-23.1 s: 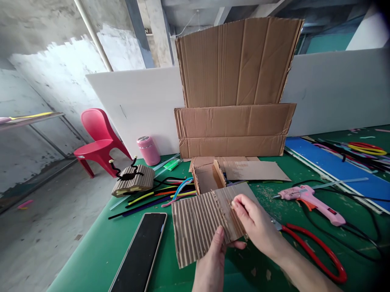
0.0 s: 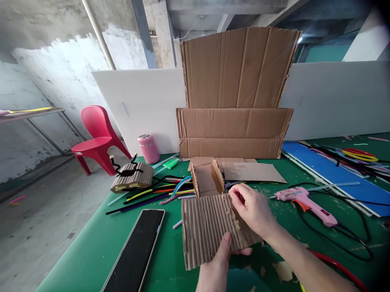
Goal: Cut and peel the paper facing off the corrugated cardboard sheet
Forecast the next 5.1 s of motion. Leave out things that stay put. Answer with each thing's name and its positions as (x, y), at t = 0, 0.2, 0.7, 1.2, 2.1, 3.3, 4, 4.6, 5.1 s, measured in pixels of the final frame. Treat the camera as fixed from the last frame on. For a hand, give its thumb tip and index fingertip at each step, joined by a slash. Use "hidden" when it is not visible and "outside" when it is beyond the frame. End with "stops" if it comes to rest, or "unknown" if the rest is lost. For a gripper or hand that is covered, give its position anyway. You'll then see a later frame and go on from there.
corrugated cardboard sheet: (222, 227) (223, 225) (223, 221) (221, 227) (228, 225) (215, 220) (215, 216) (223, 223) (226, 230)
left hand: (228, 231)/(226, 222) (229, 230)/(228, 220) (224, 227)/(228, 220) (231, 234)/(225, 220) (232, 232)/(231, 218) (225, 230)/(228, 224) (223, 225)/(227, 221) (231, 232)/(235, 221) (240, 239)/(242, 238)
right hand: (234, 194)/(232, 199) (238, 190)/(238, 198) (252, 198)/(259, 205) (238, 217)/(242, 228) (237, 210)/(241, 218) (238, 228)/(243, 236) (253, 205)/(256, 215) (242, 218)/(234, 209) (239, 218)/(234, 216)

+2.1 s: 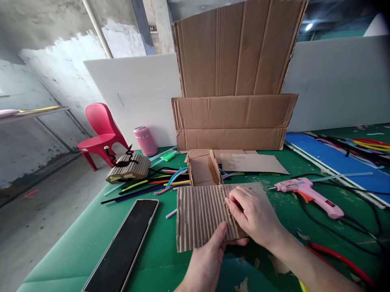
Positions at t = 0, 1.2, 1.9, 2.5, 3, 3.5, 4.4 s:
corrugated cardboard sheet: (221, 215) (207, 210) (207, 205) (215, 212) (218, 220) (215, 214) (218, 216)
left hand: (224, 222)/(225, 208) (216, 219)/(220, 213) (215, 215)/(219, 211) (223, 222)/(228, 211) (231, 229)/(234, 227) (222, 220)/(230, 218) (223, 223)/(231, 219)
right hand: (231, 200)/(234, 208) (231, 218)/(236, 226) (247, 194)/(250, 205) (235, 208)/(227, 198) (231, 208)/(226, 205) (240, 196)/(238, 201) (229, 199)/(231, 207)

